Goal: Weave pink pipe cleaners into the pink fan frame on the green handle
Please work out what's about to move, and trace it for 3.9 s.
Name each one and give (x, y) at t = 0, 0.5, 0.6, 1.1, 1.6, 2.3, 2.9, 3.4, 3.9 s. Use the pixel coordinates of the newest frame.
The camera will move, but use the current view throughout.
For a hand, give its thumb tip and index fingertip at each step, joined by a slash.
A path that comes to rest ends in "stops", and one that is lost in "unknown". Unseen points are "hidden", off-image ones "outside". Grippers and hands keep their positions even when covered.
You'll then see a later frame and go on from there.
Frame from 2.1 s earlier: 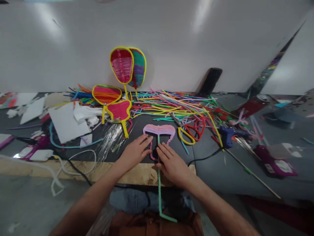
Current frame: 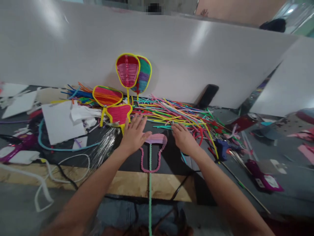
light pink pipe cleaner: hidden (173, 109) (173, 109) (190, 96) (195, 105) (181, 154) (174, 154) (174, 153) (173, 151)
left hand: (149, 134)/(147, 120) (134, 129)/(138, 119) (134, 130)/(139, 121) (134, 130)/(139, 122) (134, 130)/(139, 124) (144, 144)/(143, 144) (144, 143)/(145, 144) (147, 143)/(148, 143) (144, 144)/(146, 146)
right hand: (174, 133)/(170, 128) (179, 110)/(180, 112) (181, 109)/(182, 108) (196, 103)/(193, 102) (193, 105)/(192, 106) (167, 149)/(165, 149) (158, 148)/(157, 148) (158, 148)/(156, 147) (157, 150)/(155, 140)

